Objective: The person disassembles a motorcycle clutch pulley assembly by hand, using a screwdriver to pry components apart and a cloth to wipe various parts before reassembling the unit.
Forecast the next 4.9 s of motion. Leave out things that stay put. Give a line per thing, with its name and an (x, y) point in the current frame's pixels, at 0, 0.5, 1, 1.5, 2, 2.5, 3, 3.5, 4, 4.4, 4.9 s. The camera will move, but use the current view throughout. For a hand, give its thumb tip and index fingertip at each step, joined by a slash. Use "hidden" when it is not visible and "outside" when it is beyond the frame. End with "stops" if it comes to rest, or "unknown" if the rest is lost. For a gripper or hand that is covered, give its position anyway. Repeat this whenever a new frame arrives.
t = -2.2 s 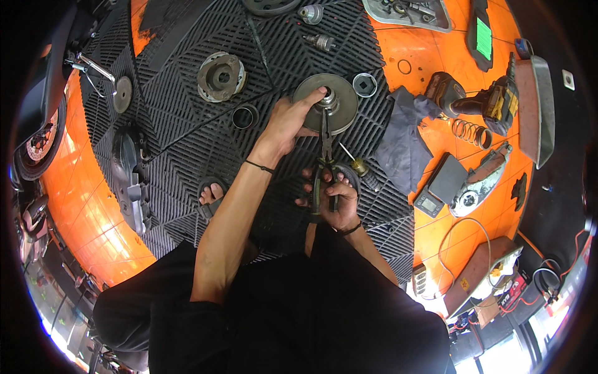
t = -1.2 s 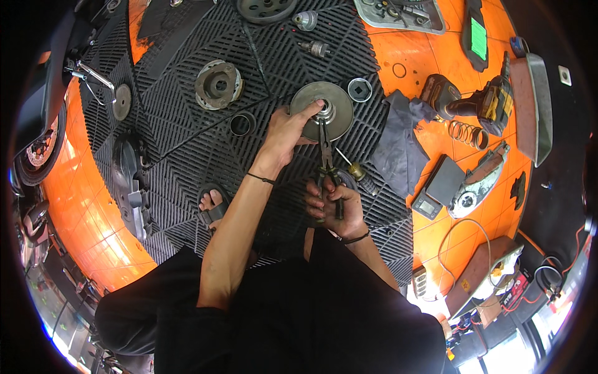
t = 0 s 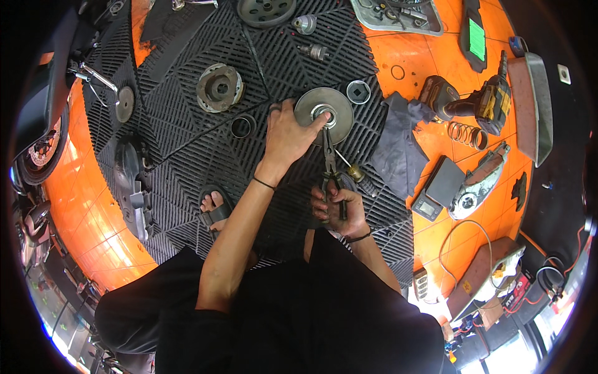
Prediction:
long-nose pliers: (331, 173) (334, 187) (346, 196) (353, 209) (365, 178) (405, 116) (403, 118) (410, 159) (398, 203) (380, 217) (380, 217)
dark grey cloth: (399, 147) (399, 147) (399, 147) (399, 147) (399, 147) (399, 147) (399, 147) (399, 147) (407, 147) (436, 173) (426, 186)
left hand: (325, 118)/(294, 103) (330, 114)/(300, 94) (334, 119)/(333, 113) (357, 198)/(358, 175) (322, 124)/(331, 101) (321, 131)/(325, 121) (318, 126)/(322, 119) (344, 142)/(342, 135) (399, 141)/(397, 130) (421, 182)/(419, 174) (333, 123)/(310, 111)
right hand: (337, 198)/(335, 194) (337, 214)/(331, 208) (346, 240)/(343, 238) (349, 250)/(350, 248) (362, 216)/(357, 211) (397, 130)/(391, 118) (399, 132)/(392, 116) (399, 171)/(394, 158) (385, 213)/(397, 209) (402, 183)/(433, 174) (426, 175)/(451, 163)

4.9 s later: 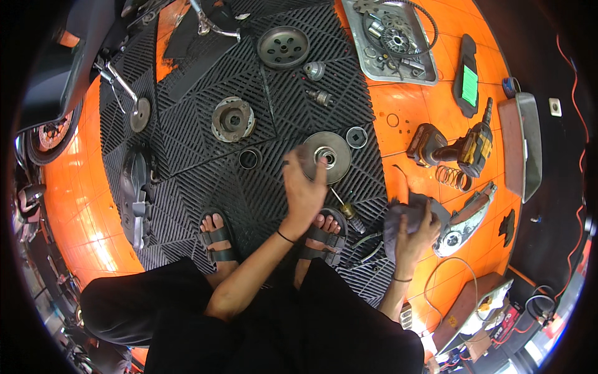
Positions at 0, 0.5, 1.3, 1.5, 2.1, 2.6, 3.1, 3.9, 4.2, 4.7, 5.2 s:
dull steel outer pulley sheave: (325, 157) (326, 157) (246, 152) (227, 152) (230, 154) (222, 158) (189, 171) (193, 175) stops
dark grey cloth: (411, 224) (392, 224) stops
left hand: (331, 164)/(312, 151) (323, 155)/(296, 132) (248, 143)/(239, 122) (225, 142)/(245, 132) (207, 132)/(286, 127) (213, 148)/(274, 134) (198, 163)/(162, 164) (307, 171)/(310, 157) (319, 173)/(316, 161) (317, 165)/(321, 159) (326, 170)/(329, 168)
right hand: (412, 214)/(436, 203) (325, 162)/(347, 154) (253, 220)/(259, 169) (281, 203)/(289, 170) (312, 183)/(322, 158) (323, 189)/(331, 168) (328, 176)/(340, 157) (321, 163)/(335, 154) (326, 170)/(333, 158) (328, 166)/(333, 155) (338, 166)/(334, 152)

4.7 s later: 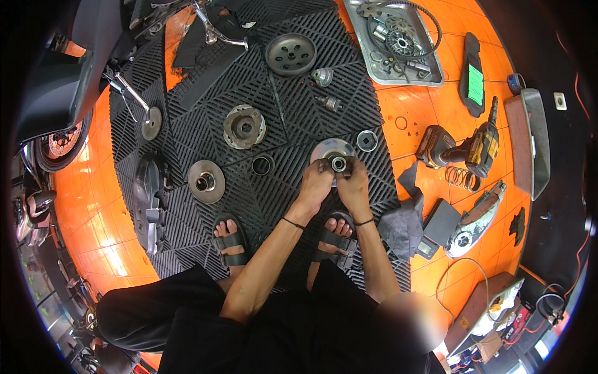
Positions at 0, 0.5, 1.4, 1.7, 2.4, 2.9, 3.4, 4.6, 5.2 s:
yellow and black screwdriver: (359, 213) (359, 213) hidden hidden (358, 205) (348, 196) (354, 193) (353, 194) (364, 187)
left hand: (329, 170)/(333, 164) (337, 175)/(340, 172) (334, 176)/(331, 151) (342, 176)/(331, 154) (322, 182)/(312, 158) (314, 182)/(310, 161) (313, 182)/(311, 160) (312, 183)/(322, 156) (329, 175)/(315, 152)
right hand: (339, 171)/(344, 160) (349, 170)/(345, 157) (346, 177)/(343, 158) (343, 173)/(339, 162) (353, 212)/(356, 198) (340, 200)/(341, 191) (342, 197)/(343, 186) (340, 201)/(340, 189) (351, 193)/(356, 183)

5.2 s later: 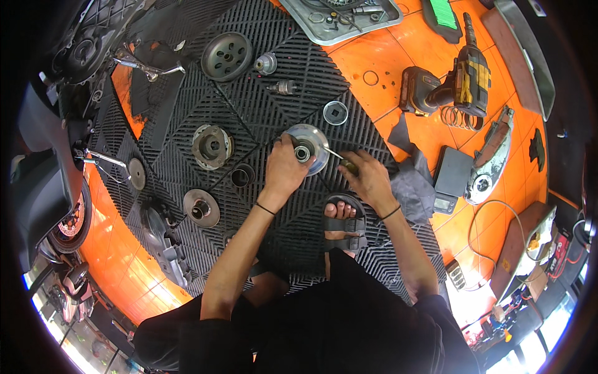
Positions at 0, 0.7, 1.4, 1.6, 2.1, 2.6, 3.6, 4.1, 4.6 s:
shiny pulley sheave with shaft: (306, 150) (306, 155) (303, 160) (301, 161) (299, 174) stops
black rubber O-ring: hidden hidden hidden hidden (296, 163) (294, 168) (294, 190) (347, 165) (374, 153)
left hand: (313, 160)/(291, 141) (302, 151)/(306, 160) (306, 152)/(304, 155) (304, 152)/(303, 154) (291, 144)/(297, 149) (268, 165)/(278, 150) (277, 197)/(285, 140) (290, 177)/(287, 145) (339, 213)/(331, 184)
right hand: (342, 170)/(344, 158) (313, 166)/(309, 162) (318, 158)/(313, 156) (316, 158)/(311, 154) (306, 160)/(302, 154) (320, 166)/(323, 143) (296, 212)/(295, 209) (342, 176)/(355, 157) (412, 163)/(429, 148)

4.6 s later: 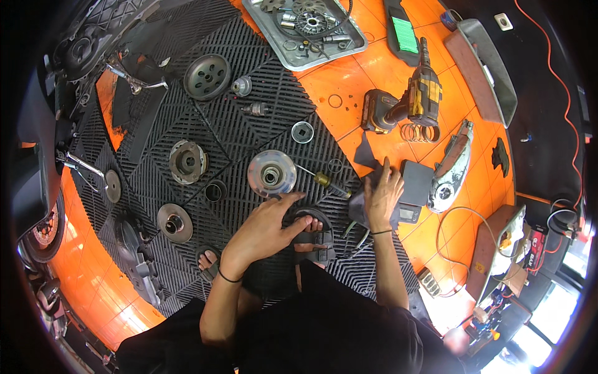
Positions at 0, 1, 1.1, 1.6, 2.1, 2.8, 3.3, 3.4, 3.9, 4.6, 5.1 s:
dark grey cloth: (374, 201) (286, 188) (271, 182) (264, 159) (255, 164) (275, 173) (235, 159) (235, 158) (244, 156) (260, 151) (262, 158)
black rubber O-ring: (335, 165) (335, 165) (336, 166) hidden hidden hidden hidden hidden hidden hidden (280, 179)
left hand: (306, 221)/(297, 196) (276, 173)/(277, 183) (245, 168)/(260, 168) (227, 166)/(250, 150) (239, 185)/(248, 165) (264, 179)/(272, 166) (218, 172)/(264, 145) (228, 172)/(264, 148) (227, 166)/(239, 177) (226, 171)/(248, 158) (281, 192)/(267, 172)
right hand: (374, 177)/(389, 161) (342, 180)/(347, 176) (344, 173)/(346, 157) (306, 187)/(341, 150) (272, 216)/(267, 178) (316, 154)/(306, 159) (255, 215)/(244, 184) (259, 204)/(260, 175) (265, 190)/(266, 182) (274, 179)/(274, 166) (281, 176)/(283, 163)

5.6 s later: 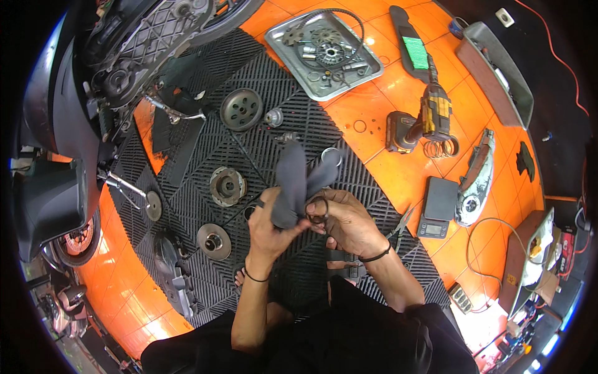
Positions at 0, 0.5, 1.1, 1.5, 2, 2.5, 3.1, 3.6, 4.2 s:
dark grey cloth: (297, 184) (263, 168) (251, 180) (250, 168) (263, 162) (283, 196) (401, 180) (427, 206) (427, 206)
black rubber O-ring: (318, 209) (362, 125) (404, 155) (426, 173) (413, 184) (371, 212) hidden hidden hidden
left hand: (312, 220)/(284, 190) (266, 193)/(254, 183) (272, 186)/(267, 175) (243, 172)/(267, 167) (269, 174)/(274, 171) (282, 202)/(286, 188) (247, 220)/(259, 211) (244, 208)/(214, 199) (250, 199)/(217, 169)
right hand: (313, 203)/(305, 204) (365, 121)/(369, 117) (379, 130)/(387, 130) (428, 171)/(434, 171) (278, 234)/(278, 224) (309, 228)/(308, 196) (403, 170)/(409, 162) (354, 235)/(353, 217) (334, 258)/(328, 248)

